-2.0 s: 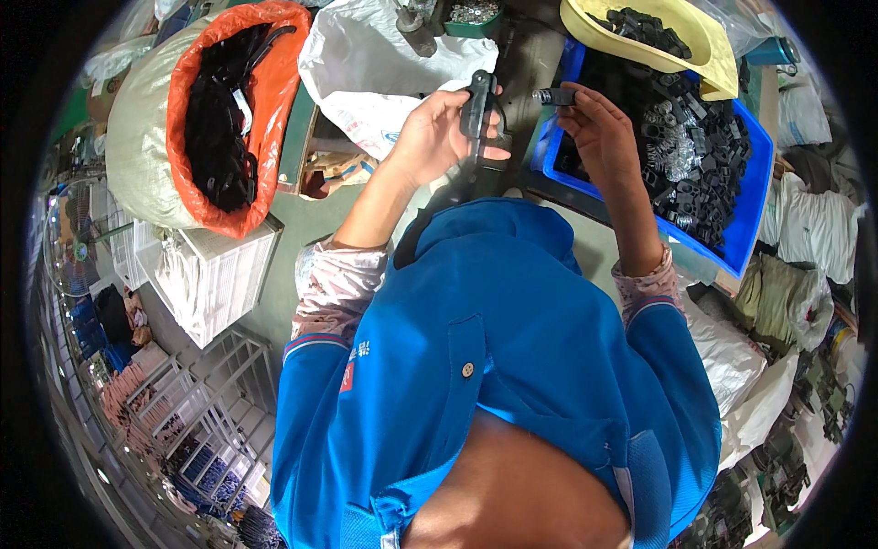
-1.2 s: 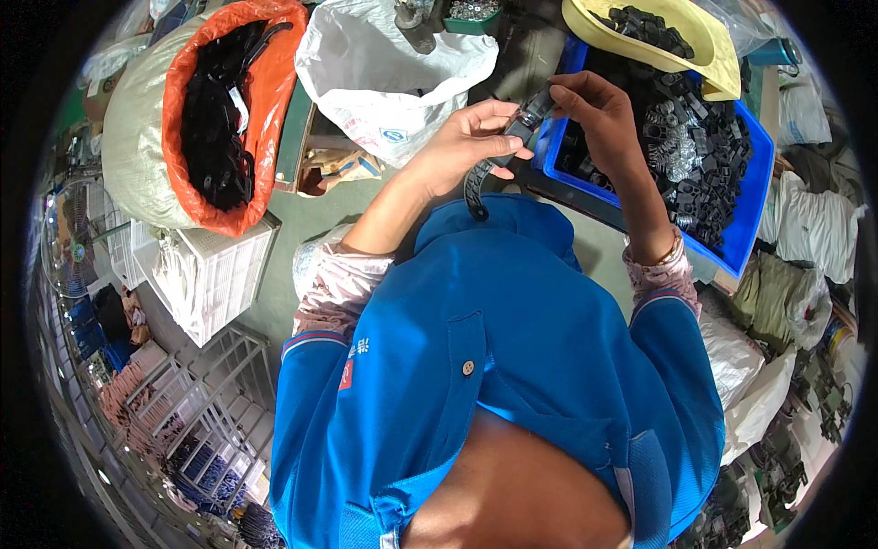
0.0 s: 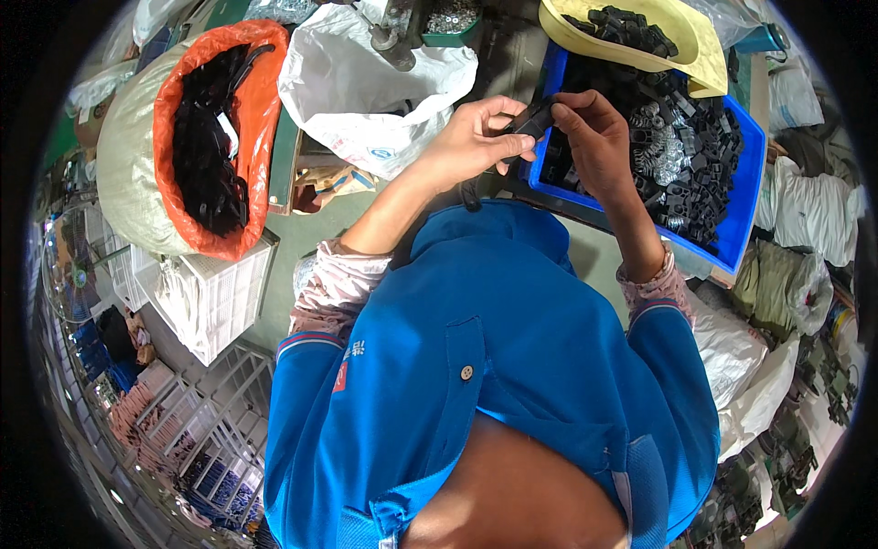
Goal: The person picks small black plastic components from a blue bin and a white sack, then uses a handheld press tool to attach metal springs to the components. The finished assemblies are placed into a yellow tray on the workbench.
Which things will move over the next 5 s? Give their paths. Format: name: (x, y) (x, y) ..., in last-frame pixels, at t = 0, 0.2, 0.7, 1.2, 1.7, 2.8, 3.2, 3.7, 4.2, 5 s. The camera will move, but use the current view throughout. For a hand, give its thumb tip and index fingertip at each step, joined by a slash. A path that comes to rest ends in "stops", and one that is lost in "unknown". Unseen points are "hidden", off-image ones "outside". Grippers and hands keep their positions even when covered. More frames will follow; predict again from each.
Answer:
black plastic strap: (510, 133) (511, 125) (500, 100) (469, 70) (394, 75) (362, 34) (366, 39) (358, 35) (355, 163) hidden
small black plastic clip: (540, 114) (539, 108) (525, 93) (487, 61) (421, 58) hidden hidden hidden hidden hidden
black plastic buckle: hidden hidden hidden hidden (468, 48) (403, 22) (404, 26) (409, 24) hidden hidden
left hand: (530, 142)/(531, 122) (533, 136)/(520, 118) (510, 115)/(488, 116) (472, 87)/(449, 92) (407, 90)/(388, 88) (367, 44)/(380, 13) (358, 54)/(362, 34) (353, 54)/(355, 41) (342, 179)/(349, 158) (257, 73)/(253, 69)
right hand: (558, 112)/(556, 106) (554, 114)/(548, 109) (596, 23)/(593, 9) (590, 27)/(584, 16) (490, 58)/(483, 37) (411, 37)/(411, 18) (422, 33)/(426, 21) (478, 31)/(476, 10) (478, 27)/(476, 10) (433, 28)/(435, 25)

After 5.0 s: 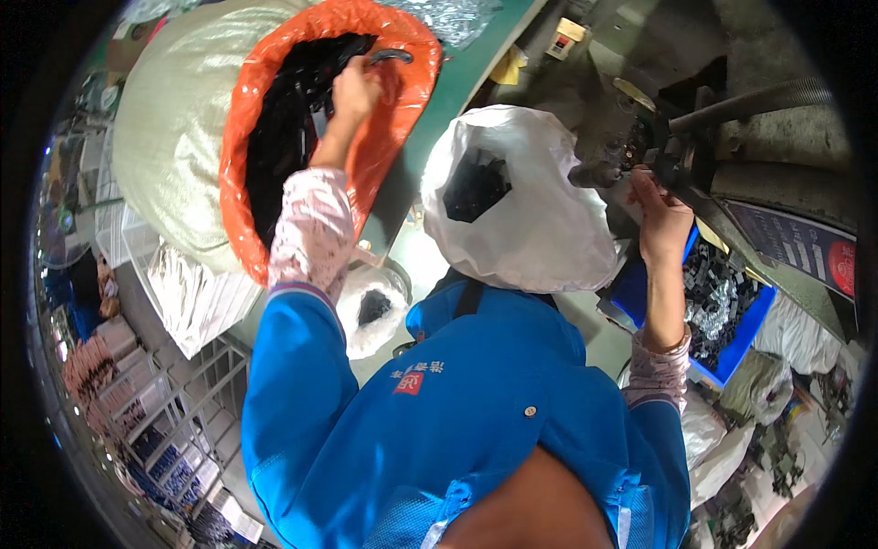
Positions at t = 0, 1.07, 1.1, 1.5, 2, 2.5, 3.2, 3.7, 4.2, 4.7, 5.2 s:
black plastic strap: (380, 56) (551, 208) (578, 234) (663, 324) (684, 303) (687, 310) (669, 325) (674, 326) (658, 326) (658, 321) (676, 324)
small black plastic clip: hidden (662, 319) (661, 319) (657, 324) (678, 300) (677, 311) (650, 333) (661, 326) (654, 316) (651, 312) (672, 330)
small metal spring: hidden hidden hidden hidden (686, 302) (681, 313) (654, 331) (665, 331) (666, 324) (671, 321) (684, 320)
left hand: (375, 75)/(369, 67) (532, 213)/(541, 175) (557, 232)/(570, 201) (649, 331)/(661, 309) (677, 308)/(681, 292) (681, 313)/(682, 300) (659, 327)/(661, 314) (662, 331)/(667, 320) (668, 313)/(666, 306) (668, 309)/(666, 293) (669, 328)/(674, 309)
right hand: (635, 176)/(634, 171) (653, 312)/(668, 312) (653, 312)/(668, 311) (658, 332)/(661, 323) (681, 310)/(689, 303) (681, 322)/(683, 310) (665, 333)/(660, 325) (671, 333)/(665, 326) (665, 336)/(673, 327) (670, 329)/(679, 324) (686, 332)/(686, 320)

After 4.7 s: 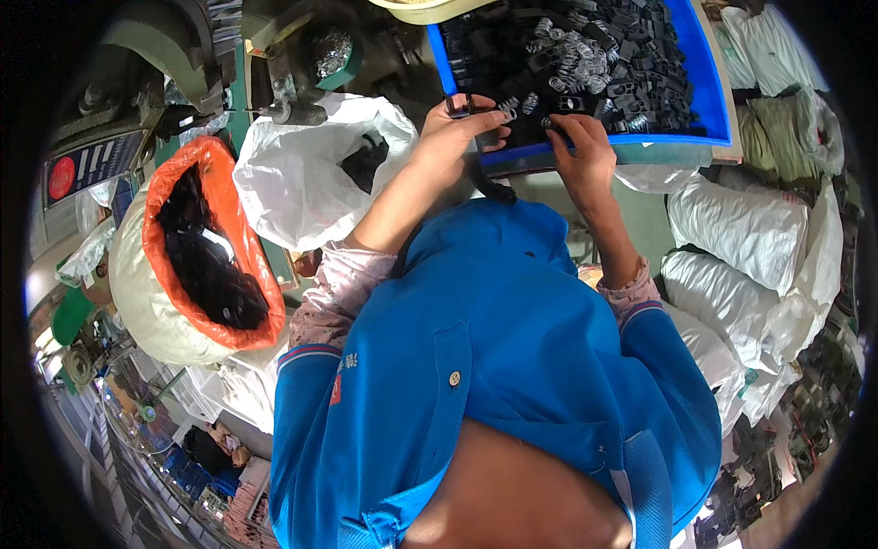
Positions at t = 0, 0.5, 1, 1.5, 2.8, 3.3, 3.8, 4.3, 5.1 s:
black plastic strap: (469, 141) (464, 126) (451, 157) (409, 154) (402, 176) (413, 163) (423, 126) (408, 114) (313, 130)
small black plastic clip: (488, 137) (513, 133) (481, 153) (450, 152) (413, 98) (424, 110) (433, 99) (417, 93) (315, 109)
black plastic buckle: hidden hidden hidden hidden hidden hidden hidden outside (330, 89)
small metal spring: (546, 122) (516, 108) (478, 120) (440, 133) (403, 123) (420, 133) hidden hidden hidden
left hand: (500, 117)/(492, 104) (503, 134)/(492, 111) (476, 167)/(471, 140) (446, 144)/(436, 135) (411, 166)/(413, 135) (427, 161)/(425, 135) (447, 130)/(421, 119) (419, 121)/(399, 142) (329, 134)/(319, 148)
right hand: (555, 131)/(558, 116) (530, 118)/(524, 107) (485, 155)/(481, 142) (467, 155)/(461, 137) (422, 77)/(416, 74) (431, 99)/(425, 92) (444, 105)/(437, 99) outside (338, 87)/(323, 74)

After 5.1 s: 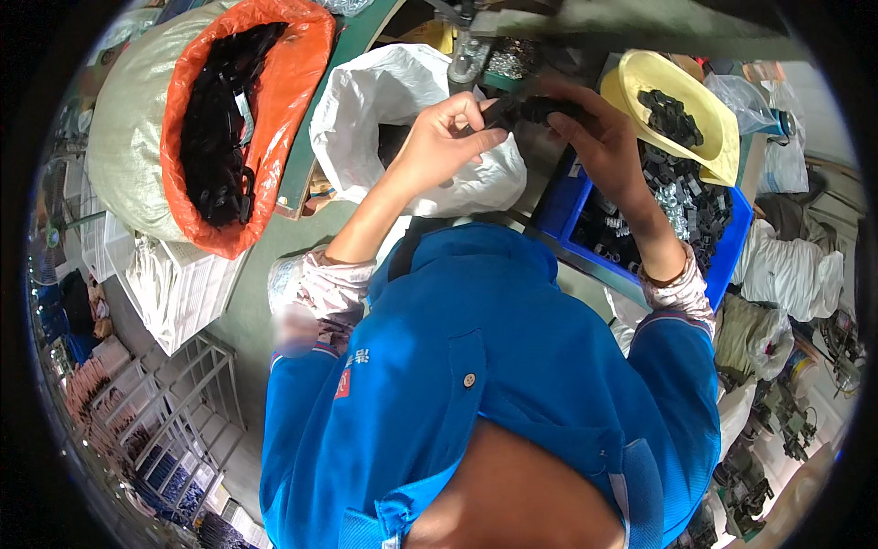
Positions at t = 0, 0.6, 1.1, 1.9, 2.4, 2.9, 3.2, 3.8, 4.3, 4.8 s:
black plastic strap: (488, 118) (446, 100) (451, 63) (443, 62) (430, 97) hidden hidden hidden hidden hidden
white woven sack: (405, 130) (405, 130) (405, 130) (405, 130) (405, 130) (405, 130) (415, 132) (416, 99) (425, 116) (414, 111)
black plastic buckle: (540, 108) (488, 91) (487, 60) (488, 67) (466, 104) hidden hidden hidden hidden hidden
left hand: (498, 136)/(479, 137) (447, 118)/(453, 90) (449, 77)/(460, 50) (432, 79)/(435, 61) (407, 116)/(419, 88) (424, 216)/(438, 189) (413, 218)/(426, 202) (380, 184)/(396, 177) (290, 158)/(286, 147) (265, 132)/(262, 127)
right hand: (553, 118)/(544, 90) (492, 109)/(495, 86) (489, 83)/(494, 60) (524, 64)/(525, 50) (527, 53)/(534, 38) (490, 52)/(482, 57) (503, 115)/(518, 101) (515, 124)/(513, 127) (527, 144)/(535, 148) (503, 169)/(520, 143)

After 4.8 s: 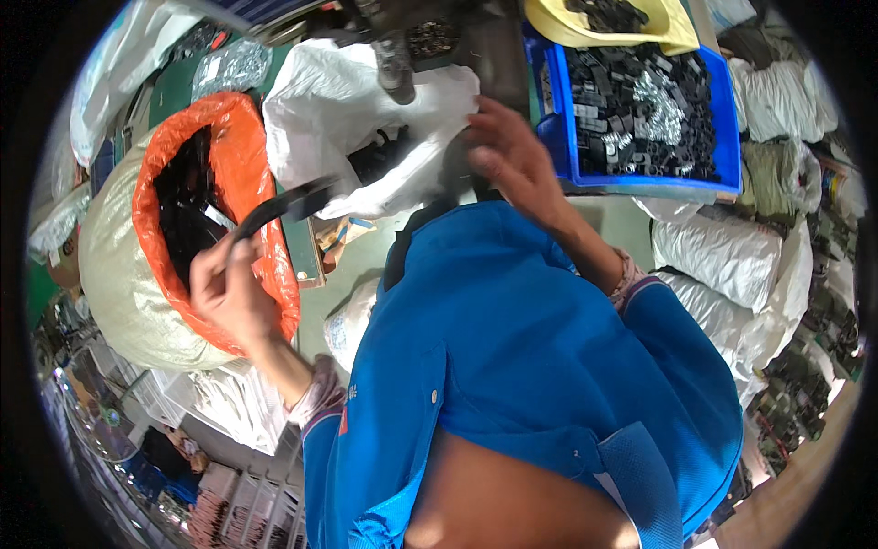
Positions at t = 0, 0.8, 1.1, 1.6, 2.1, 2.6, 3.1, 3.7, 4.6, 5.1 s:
black plastic strap: (274, 209) (533, 137) (559, 123) (560, 151) (568, 133) (586, 124) (578, 89) (568, 94) (537, 115) (523, 111)
small black plastic clip: hidden hidden (618, 162) (596, 188) (584, 155) (603, 151) (593, 123) (589, 112) (566, 110) (574, 115)
small metal spring: hidden hidden hidden hidden hidden (613, 159) (657, 123) (625, 111) (567, 104) (556, 108)
left hand: (247, 240)/(242, 238) (561, 152)/(550, 148) (586, 142)/(579, 138) (587, 178)/(583, 167) (589, 160)/(588, 147) (612, 157)/(609, 144) (611, 118)/(604, 114) (603, 123)/(599, 92) (576, 129)/(559, 96) (555, 121)/(547, 109)
right hand: (479, 148)/(479, 113) (643, 174)/(642, 167) (613, 157)/(617, 159) (613, 197)/(616, 186) (635, 165)/(634, 167) (620, 158)/(616, 159) (654, 125)/(655, 114) (632, 117)/(629, 101) (585, 112)/(580, 97) (594, 120)/(582, 102)

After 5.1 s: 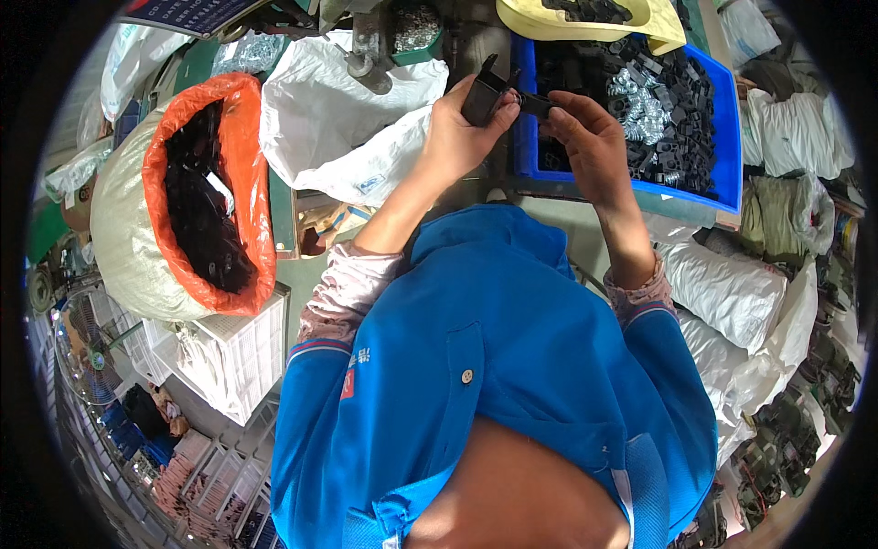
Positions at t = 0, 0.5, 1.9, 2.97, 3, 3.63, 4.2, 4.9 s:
black plastic strap: (481, 99) (476, 87) (519, 119) (538, 114) (538, 112) (421, 89) (368, 101) (349, 64)
small black plastic clip: (536, 106) (535, 103) (545, 98) hidden hidden (442, 71) hidden hidden
black plastic buckle: hidden hidden hidden hidden hidden (486, 39) (402, 71) (382, 42)
left hand: (514, 109)/(508, 98) (511, 111)/(507, 97) (534, 129)/(521, 105) (541, 124)/(524, 125) (541, 123)/(523, 125) (436, 107)/(412, 110) (373, 114)/(364, 106) (348, 80)/(349, 49)
right hand: (557, 111)/(549, 94) (560, 105)/(550, 90) (557, 103)/(552, 102) (644, 11)/(641, 2) (632, 7)/outside (510, 34)/(490, 21) (417, 76)/(404, 61) (382, 55)/(379, 43)

